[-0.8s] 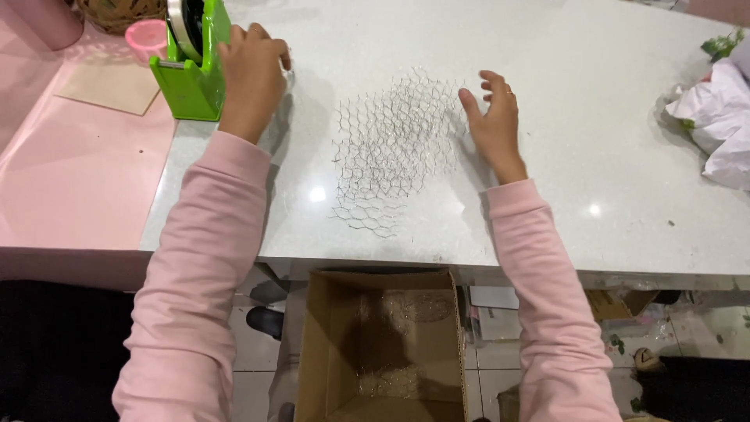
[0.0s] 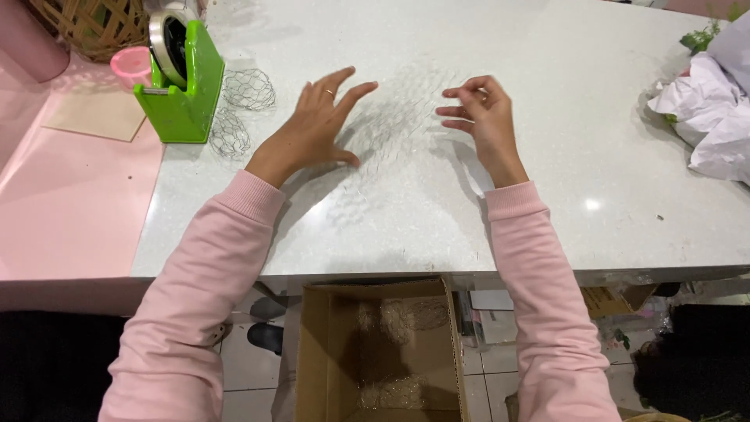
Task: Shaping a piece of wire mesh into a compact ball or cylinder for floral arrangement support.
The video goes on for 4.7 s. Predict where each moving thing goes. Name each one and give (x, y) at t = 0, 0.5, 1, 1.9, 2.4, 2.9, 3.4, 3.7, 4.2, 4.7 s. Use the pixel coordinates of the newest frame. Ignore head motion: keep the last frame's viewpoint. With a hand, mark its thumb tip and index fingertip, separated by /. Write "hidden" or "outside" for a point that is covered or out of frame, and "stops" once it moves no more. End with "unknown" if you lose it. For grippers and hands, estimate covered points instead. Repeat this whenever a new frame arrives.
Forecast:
small wire mesh piece: (354, 191) (361, 179) (373, 138) (386, 132) (392, 134) (406, 114) (405, 109) (410, 107) (412, 105) (419, 92)
stack of wire mesh pieces: (401, 117) (443, 114) (447, 117) (466, 103) stops
left hand: (356, 170)/(376, 84) (347, 172)/(355, 130) (377, 124)/(367, 109) (384, 120)/(394, 95) (370, 104)/(385, 100) (369, 117)/(377, 101) (371, 103)/(370, 88) (364, 98)/(367, 94) (345, 91)/(351, 95) (346, 93)/(359, 80)
right hand: (461, 89)/(463, 87) (522, 91)/(529, 87) (473, 87)/(457, 85) (420, 127)/(410, 119) (427, 117)/(413, 108) (420, 125)/(418, 102) (439, 104)/(443, 93) (459, 90)/(453, 92) (469, 89)/(465, 87) (468, 106)/(471, 63)

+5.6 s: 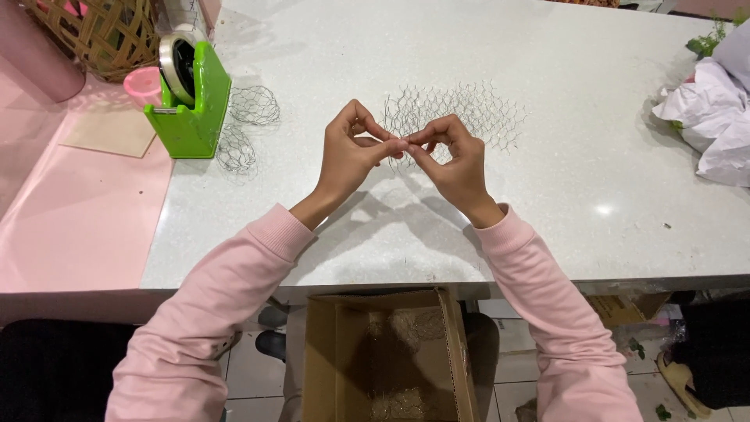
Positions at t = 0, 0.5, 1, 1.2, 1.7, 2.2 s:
small wire mesh piece: (402, 131) (401, 130) (400, 132) (404, 137) (402, 144) (401, 150)
left hand: (408, 146)/(380, 133) (402, 140)/(380, 136) (407, 141)/(383, 136) (395, 128)/(382, 121) (401, 133)/(396, 95) (395, 147)/(398, 143)
right hand: (405, 145)/(420, 139) (406, 145)/(416, 142) (402, 145)/(412, 139) (409, 141)/(420, 137) (406, 145)/(408, 134) (406, 153)/(405, 143)

